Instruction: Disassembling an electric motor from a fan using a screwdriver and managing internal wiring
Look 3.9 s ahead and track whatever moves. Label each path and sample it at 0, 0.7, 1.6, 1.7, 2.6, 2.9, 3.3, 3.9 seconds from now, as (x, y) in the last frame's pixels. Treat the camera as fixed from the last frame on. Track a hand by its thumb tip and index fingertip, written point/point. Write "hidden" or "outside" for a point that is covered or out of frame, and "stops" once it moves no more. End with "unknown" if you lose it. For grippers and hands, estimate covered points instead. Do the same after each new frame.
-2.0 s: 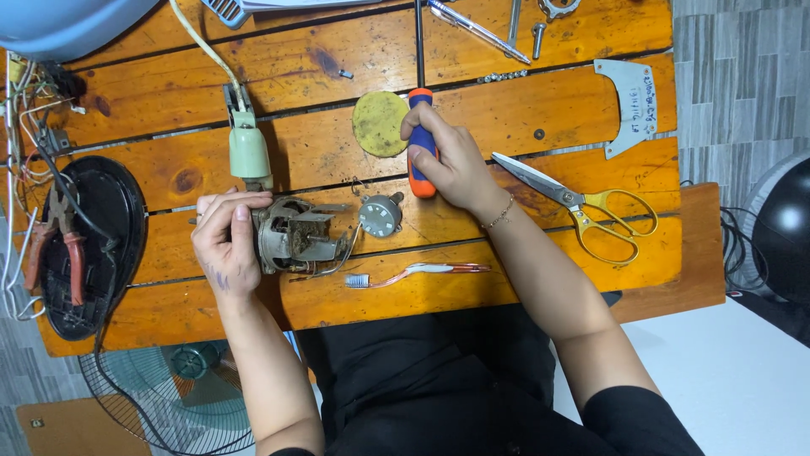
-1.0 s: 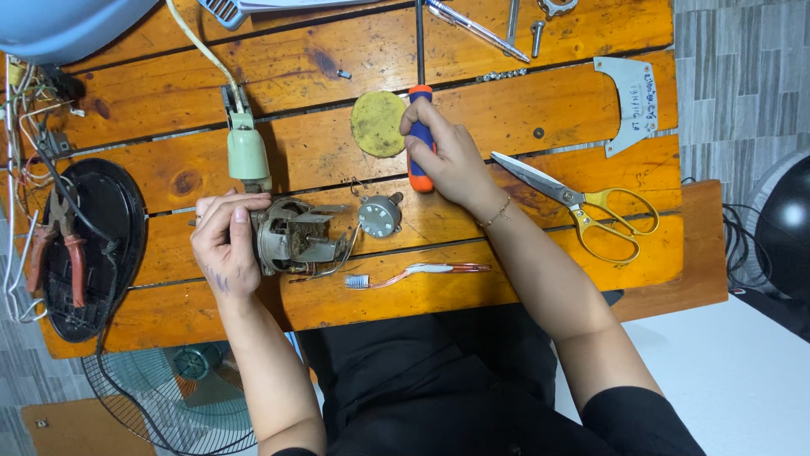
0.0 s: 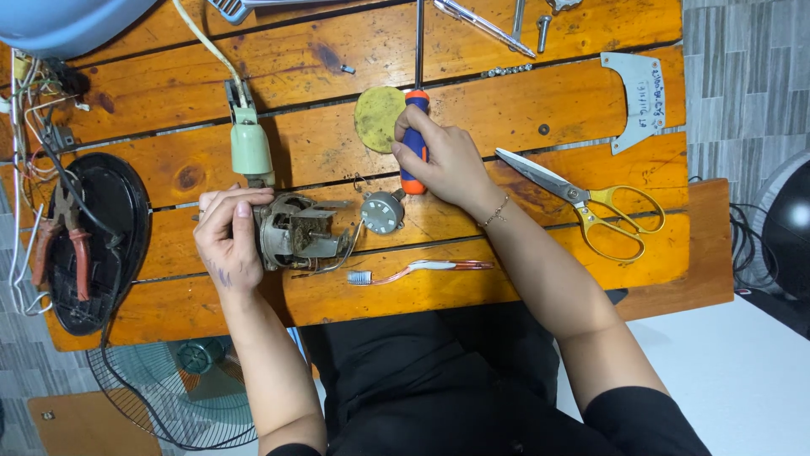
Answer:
right hand: (392, 152)/(393, 137) (392, 151)/(394, 135) (388, 164)/(392, 148) (390, 164)/(392, 149) (392, 154)/(394, 140) (392, 158)/(396, 143) (388, 162)/(396, 147) (387, 167)/(392, 148)

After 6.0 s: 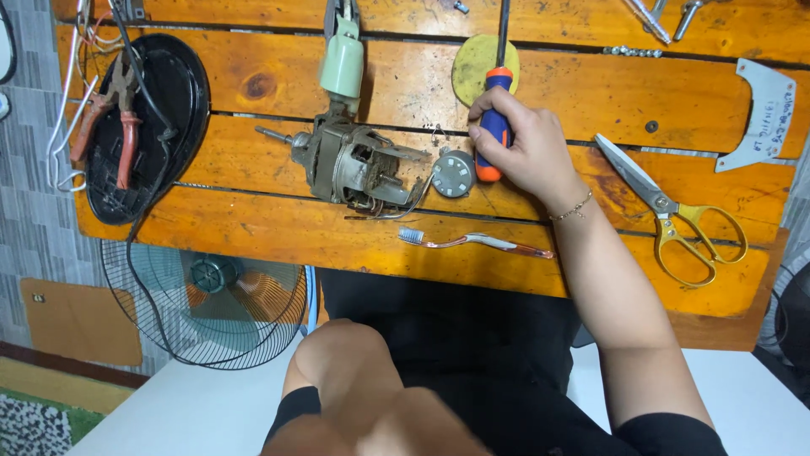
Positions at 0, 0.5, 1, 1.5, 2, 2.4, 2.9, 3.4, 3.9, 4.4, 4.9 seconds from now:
blue and orange screwdriver: (497, 85) (504, 81) (564, 92) (556, 307) (518, 320) (534, 308) (535, 309) (535, 325) (539, 329) (539, 320) (535, 317)
metal fan motor with green mount: (351, 165) (351, 165) (351, 165) (368, 166) stops
left hand: outside (398, 353)/(383, 355) (315, 162)/(302, 113) (337, 115)/(333, 89) (329, 122)/(326, 103) (324, 127)/(337, 120) (327, 126)/(347, 120) stops
right hand: (470, 133)/(470, 111) (478, 128)/(483, 118) (533, 155)/(550, 107) (571, 337)/(549, 305) (537, 344)/(517, 304) (551, 334)/(534, 292) (550, 338)/(536, 295) (552, 348)/(549, 317) (554, 343)/(557, 335) (550, 337)/(561, 318) (545, 337)/(555, 314)

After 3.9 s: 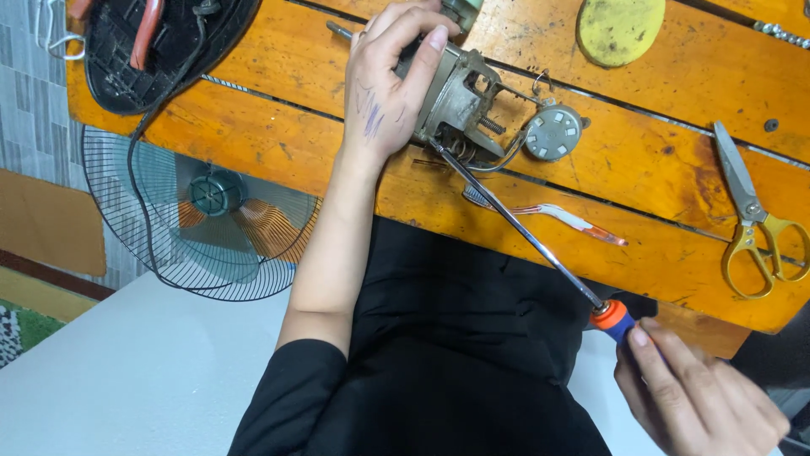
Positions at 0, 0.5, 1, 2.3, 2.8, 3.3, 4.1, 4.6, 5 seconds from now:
blue and orange screwdriver: (611, 317) (609, 307) (604, 302) (611, 299) (623, 295) (615, 291) (616, 301) (618, 293) (609, 298)
left hand: (440, 32)/(455, 34) (440, 30)/(455, 35) (443, 29)/(456, 35) (434, 19)/(454, 29) (446, 18)/(463, 26) (439, 13)/(460, 26) (441, 7)/(463, 21) (442, 17)/(463, 27) (440, 15)/(459, 27)
right hand: (623, 334)/(637, 327) (618, 327)/(637, 309) (610, 325)/(629, 304) (624, 340)/(629, 290) (627, 310)/(653, 280) (649, 322)/(597, 302) (627, 338)/(631, 283) (622, 329)/(628, 298) (626, 331)/(591, 319)

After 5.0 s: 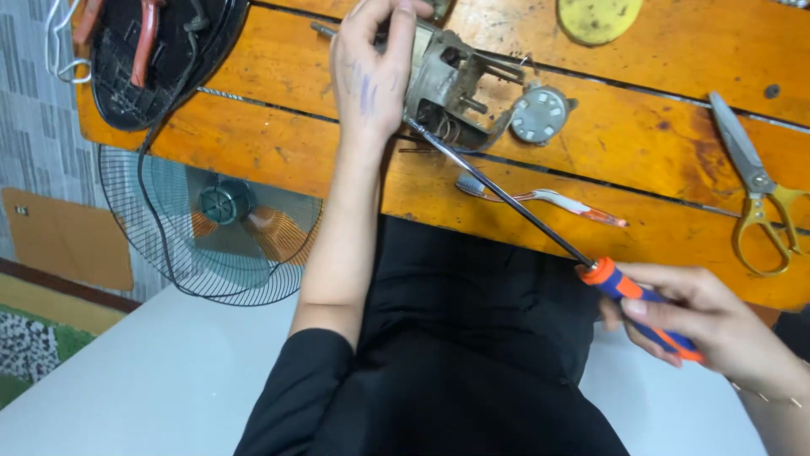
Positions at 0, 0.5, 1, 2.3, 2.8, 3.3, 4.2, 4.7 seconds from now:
blue and orange screwdriver: (604, 276) (616, 260) (640, 280) (646, 269) (648, 266) (647, 281) (622, 257) (624, 276)
left hand: (403, 2)/(427, 13) (395, 1)/(432, 3) (399, 4)/(431, 13) (394, 9)/(428, 16) (396, 0)/(432, 16) (395, 7)/(432, 10) (395, 4)/(434, 11) (359, 103)/(346, 60)
right hand: (622, 308)/(587, 298) (618, 289)/(632, 236) (674, 331)/(643, 277) (669, 285)/(676, 247) (663, 281)/(670, 231) (663, 297)/(648, 314) (622, 275)/(642, 216) (666, 301)/(610, 289)

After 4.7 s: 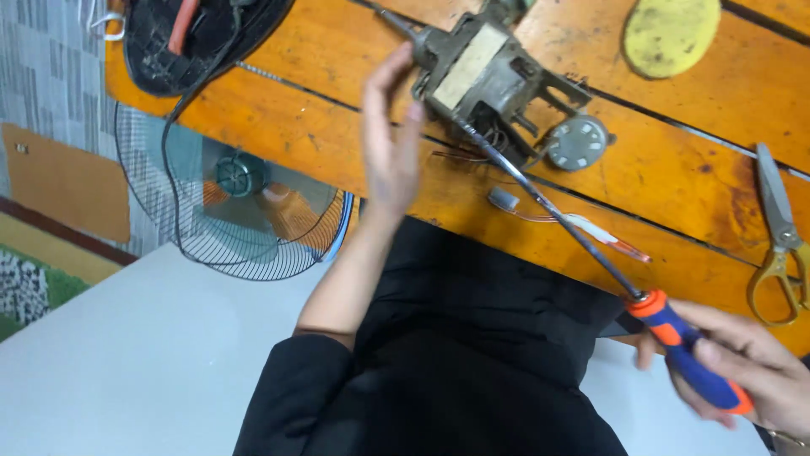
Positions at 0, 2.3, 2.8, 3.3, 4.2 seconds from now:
blue and orange screwdriver: (652, 310) hidden (740, 300) (622, 294) (635, 289)
metal fan motor with green mount: (486, 79) (499, 37) (503, 40) (496, 59) (496, 59)
left hand: (416, 102)/(407, 53) (499, 118)/outside (495, 131)/outside (436, 152)/(411, 75) (511, 286)/(504, 291)

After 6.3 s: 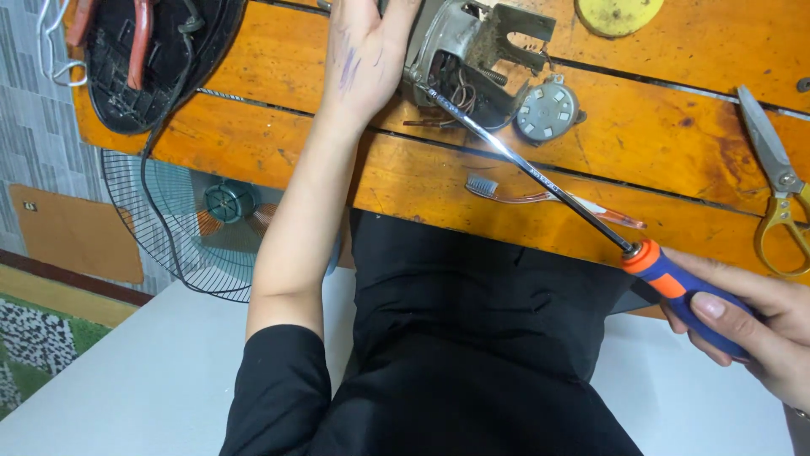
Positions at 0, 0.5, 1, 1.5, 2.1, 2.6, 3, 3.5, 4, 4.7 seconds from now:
blue and orange screwdriver: (645, 261) (653, 268) (653, 264) (676, 268) (675, 265) (669, 295) (669, 299) (682, 255) (679, 253) (663, 262)
metal fan motor with green mount: hidden hidden (456, 59) (451, 51) (447, 47) (447, 59) (457, 58) (451, 55) (451, 68) (444, 78)
right hand: (695, 299)/(656, 247) (705, 303)/(662, 253) (695, 295)/(634, 274) (724, 288)/(654, 263) (688, 306)/(677, 247) (700, 329)/(667, 256) (706, 314)/(628, 258) (720, 273)/(634, 224) (713, 268)/(629, 222) (683, 279)/(611, 255)

